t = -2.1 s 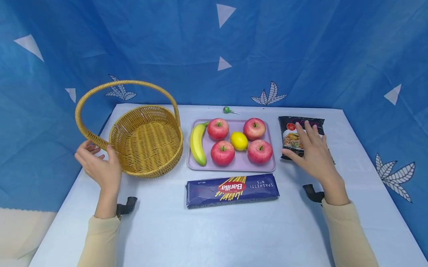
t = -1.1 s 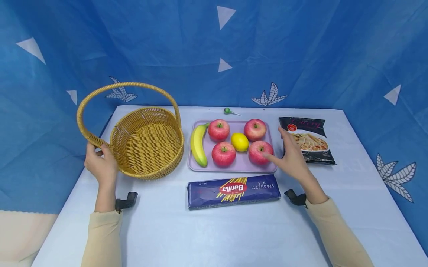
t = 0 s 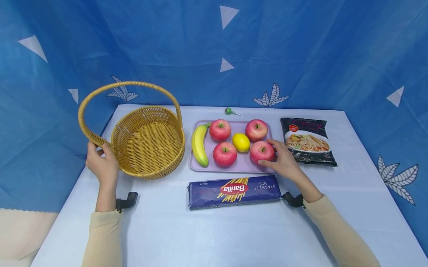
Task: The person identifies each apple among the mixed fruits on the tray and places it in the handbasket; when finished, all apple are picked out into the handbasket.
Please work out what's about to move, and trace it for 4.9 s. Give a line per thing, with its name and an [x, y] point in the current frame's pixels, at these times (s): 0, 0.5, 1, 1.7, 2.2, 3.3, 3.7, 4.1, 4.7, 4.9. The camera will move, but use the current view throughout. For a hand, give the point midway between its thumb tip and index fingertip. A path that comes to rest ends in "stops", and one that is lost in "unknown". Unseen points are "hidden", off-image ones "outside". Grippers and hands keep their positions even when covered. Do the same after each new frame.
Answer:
red apple: [262, 153] [262, 153] [263, 145] [204, 130] [160, 134] [144, 132] [141, 134] [141, 134] [138, 134] [137, 134]
right hand: [264, 151] [264, 151] [264, 143] [204, 129] [157, 131] [143, 131] [143, 132] [142, 132] [140, 134] [139, 136]

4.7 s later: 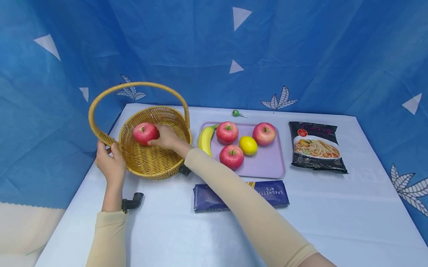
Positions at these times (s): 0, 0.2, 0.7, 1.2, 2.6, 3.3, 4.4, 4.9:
red apple: [264, 133] [264, 133] [264, 133] [264, 133] [264, 133] [264, 133] [264, 134] [265, 124]
right hand: [148, 134] [147, 136] [153, 134] [200, 133] [274, 123] [268, 128] [267, 131] [269, 120]

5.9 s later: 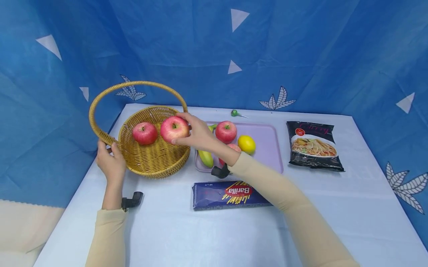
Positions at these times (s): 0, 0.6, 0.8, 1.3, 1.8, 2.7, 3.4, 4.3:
red apple: [175, 130] [163, 127] stops
right hand: [173, 127] [160, 124] [160, 123] [161, 122] [165, 122] [162, 124] [210, 139] [231, 144]

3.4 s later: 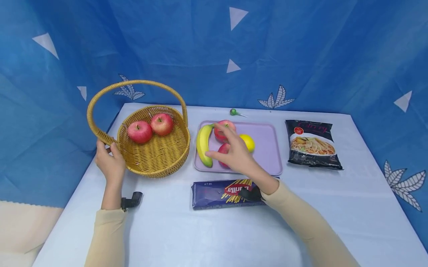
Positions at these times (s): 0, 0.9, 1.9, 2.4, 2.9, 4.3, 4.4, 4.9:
red apple: [225, 154] [225, 154] [229, 155] [229, 156] [229, 156] [160, 140] [155, 142] [144, 148]
right hand: [209, 138] [230, 143] [228, 149] [228, 152] [228, 152] [157, 136] [152, 138] [140, 145]

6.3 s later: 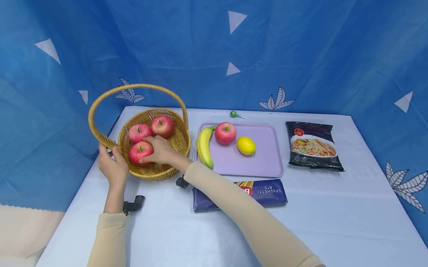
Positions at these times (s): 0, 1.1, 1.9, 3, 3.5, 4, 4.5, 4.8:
red apple: [225, 133] [225, 133] [225, 133] [225, 134] [225, 133] [226, 127] [219, 123] [198, 129]
right hand: [138, 150] [182, 139] [229, 116] [225, 129] [225, 130] [226, 123] [217, 119] [195, 125]

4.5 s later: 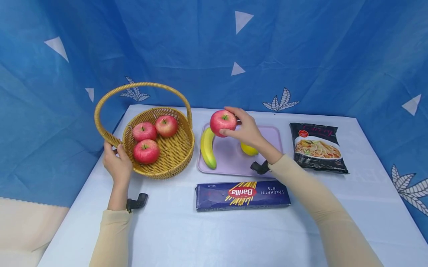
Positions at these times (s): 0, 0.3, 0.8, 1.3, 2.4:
red apple: [223, 123] [202, 128] [172, 133] [166, 138] [167, 142]
right hand: [221, 119] [199, 124] [168, 130] [163, 135] [166, 142]

